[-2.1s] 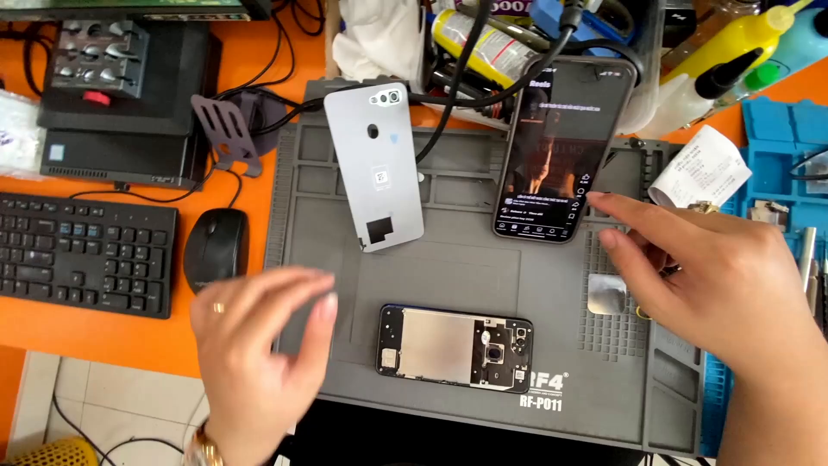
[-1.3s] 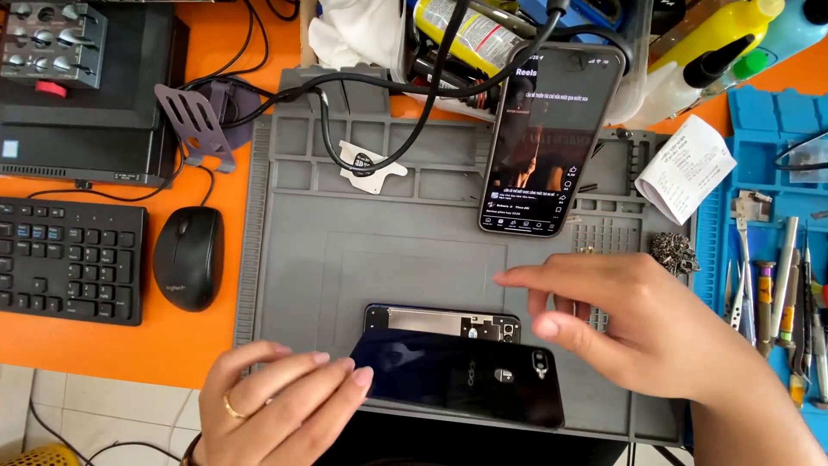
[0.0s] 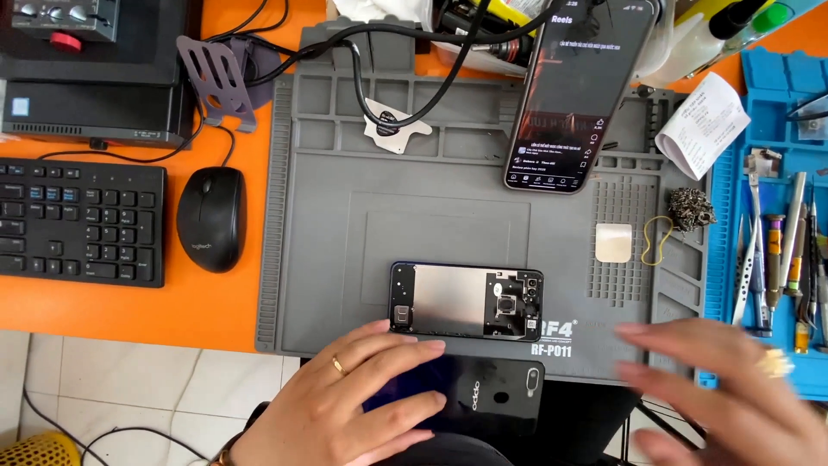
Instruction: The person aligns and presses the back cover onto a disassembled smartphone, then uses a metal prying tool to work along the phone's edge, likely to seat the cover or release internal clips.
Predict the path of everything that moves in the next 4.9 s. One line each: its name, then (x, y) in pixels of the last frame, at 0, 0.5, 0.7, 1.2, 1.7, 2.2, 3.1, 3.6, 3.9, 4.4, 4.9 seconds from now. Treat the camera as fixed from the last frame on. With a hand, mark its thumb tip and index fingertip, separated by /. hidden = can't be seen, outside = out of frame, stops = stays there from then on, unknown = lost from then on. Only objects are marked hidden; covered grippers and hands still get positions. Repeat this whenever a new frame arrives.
glossy blue-black Oppo phone back cover: (446, 395) (432, 294) (465, 291) (486, 286) (522, 290) (477, 292) (473, 274) (492, 267) (488, 283) (498, 268) (489, 269)
left hand: (435, 423)/(436, 398) (416, 345)/(427, 304) (444, 336)/(459, 297) (455, 328)/(478, 290) unknown
right hand: (632, 435)/(610, 366) (574, 346)/(566, 342) (563, 347)/(550, 332) (569, 343)/(543, 313) (529, 319)/(534, 277) (497, 326)/(528, 250) (479, 324)/(456, 288) (494, 291)/(463, 266) (494, 318)/(469, 270) (511, 320)/(469, 280) (522, 326)/(474, 279)

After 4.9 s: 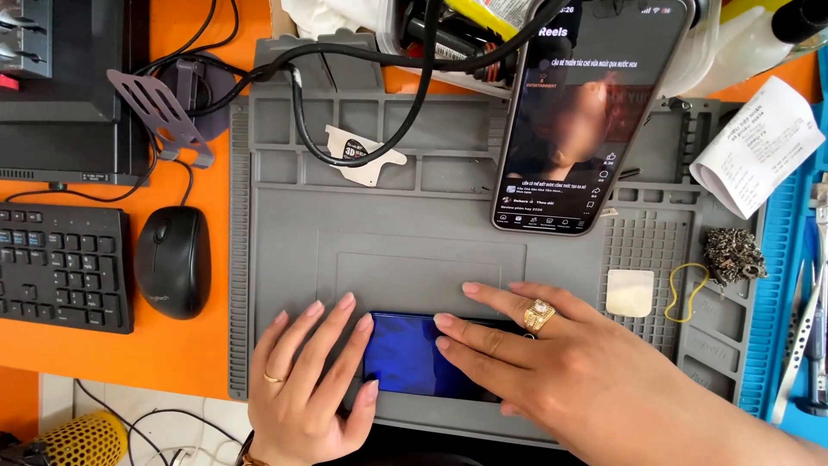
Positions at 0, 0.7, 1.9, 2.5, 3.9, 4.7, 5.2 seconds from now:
glossy blue-black Oppo phone back cover: (450, 357) (454, 359) (450, 357) (446, 358) (421, 358) (445, 358) (444, 359)
left hand: (369, 381)/(370, 322) (385, 385)/(372, 319) (395, 388)/(367, 315) (390, 385)/(364, 314) (356, 412)/(379, 356) (369, 435)/(399, 388) (377, 444)/(395, 389)
right hand: (502, 404)/(443, 351) (550, 384)/(496, 349) (533, 333)/(545, 338) (530, 385)/(537, 336) (431, 389)/(398, 369) (446, 434)/(437, 395) (452, 448)/(445, 402)

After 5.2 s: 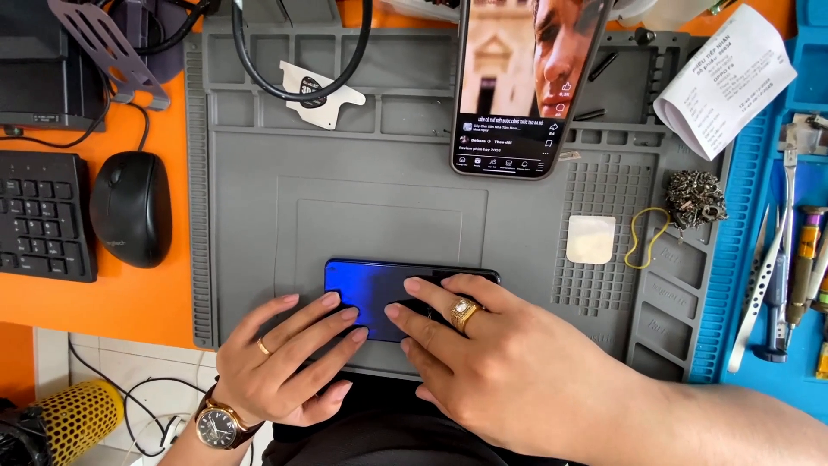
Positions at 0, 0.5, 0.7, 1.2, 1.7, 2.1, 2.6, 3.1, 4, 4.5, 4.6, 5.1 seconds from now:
glossy blue-black Oppo phone back cover: (411, 304) (411, 303) (407, 303) (397, 303) (392, 304) (396, 307) stops
left hand: (343, 384)/(363, 334) (344, 386)/(327, 280) (347, 389)/(330, 281) (366, 366)/(335, 256) (360, 352)/(337, 262) (354, 341)/(333, 264) (347, 329)/(330, 259) (338, 331)/(324, 266) (337, 337)/(335, 285) (343, 339)/(339, 293) (343, 339)/(338, 293) (322, 354)/(326, 314)
right hand: (414, 386)/(410, 344) (414, 373)/(407, 339) (417, 340)/(402, 321) (393, 340)/(393, 306) (389, 334)/(391, 302) (412, 325)/(407, 290) (415, 338)/(399, 277) stops

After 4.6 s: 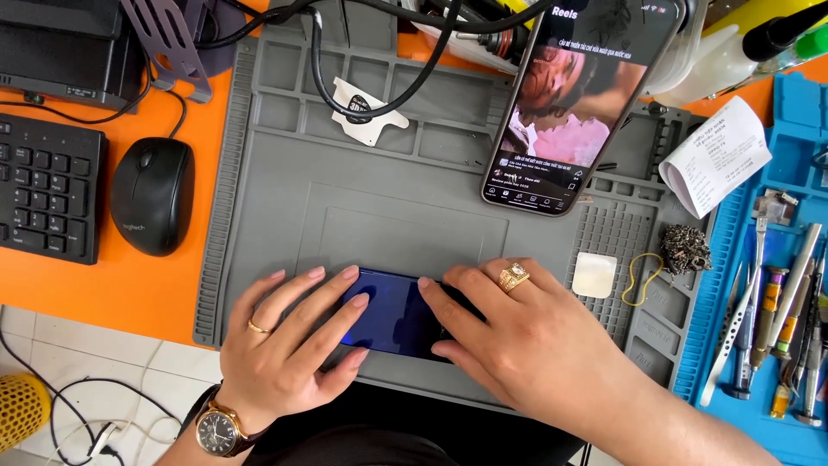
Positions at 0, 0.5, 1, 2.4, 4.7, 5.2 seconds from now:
left hand: (364, 344)/(364, 299) (343, 357)/(350, 318) (349, 353)/(351, 315) (332, 337)/(374, 301) (344, 337)/(364, 302) (344, 338)/(363, 300)
right hand: (434, 346)/(427, 288) (434, 347)/(426, 290) (436, 347)/(427, 289) (435, 346)/(426, 288) (628, 261)/(598, 264) (609, 396)/(583, 392)

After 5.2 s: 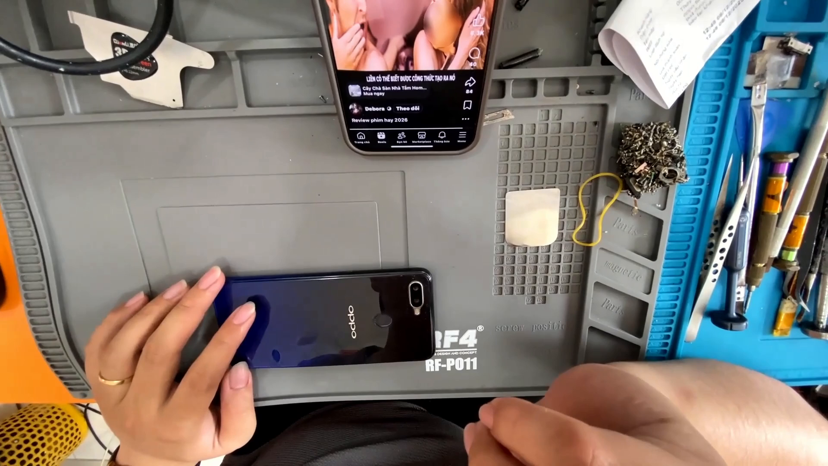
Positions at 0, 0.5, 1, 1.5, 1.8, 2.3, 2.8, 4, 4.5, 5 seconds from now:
right hand: (533, 420)/(500, 417) (480, 464)/(471, 449) (486, 451)/(469, 432) (481, 438)/(470, 437) (477, 443)/(469, 436) (480, 446)/(468, 433) (478, 451)/(469, 442) (467, 465)/(464, 445) (480, 418)/(473, 429) (388, 449)/(448, 421)

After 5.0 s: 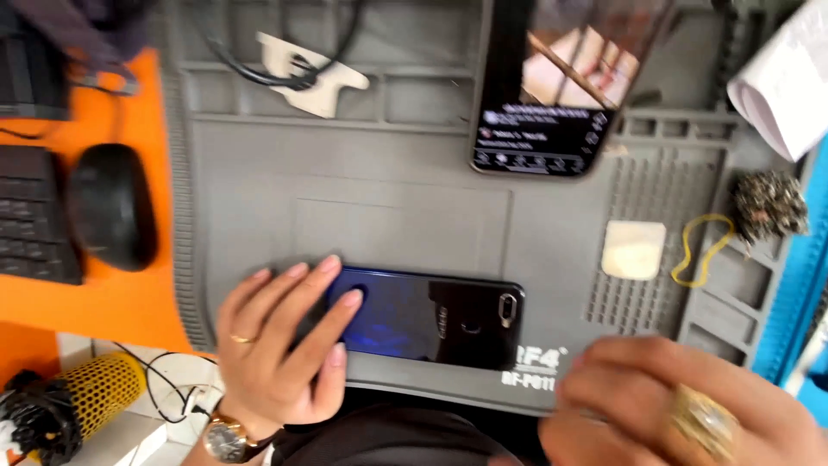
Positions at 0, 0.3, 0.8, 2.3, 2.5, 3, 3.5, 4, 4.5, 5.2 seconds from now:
glossy blue-black Oppo phone back cover: (424, 318) (423, 323) (424, 327) (420, 326) (420, 325) (418, 326) (417, 327) (418, 326) (418, 327) (389, 358)
small square metal prying tool: (633, 250) (633, 250) (633, 250) (633, 250) (633, 250) (633, 250) (633, 250) (635, 251) (637, 252) (596, 303)
left hand: (332, 349)/(357, 298) (325, 349)/(354, 302) (326, 351)/(354, 305) (323, 349)/(352, 305) (323, 351)/(352, 305) (322, 351)/(351, 306) (321, 351)/(350, 306) (315, 352)/(350, 306) (296, 354)/(350, 306) (266, 417)/(309, 325)
right hand: (491, 438)/(548, 424) (462, 364)/(434, 321) (432, 412)/(432, 327) (450, 368)/(432, 325) (452, 363)/(431, 324) (447, 367)/(431, 322) (449, 367)/(431, 323) (558, 291)/(536, 248) (632, 262)/(642, 213) (592, 327)/(602, 322)

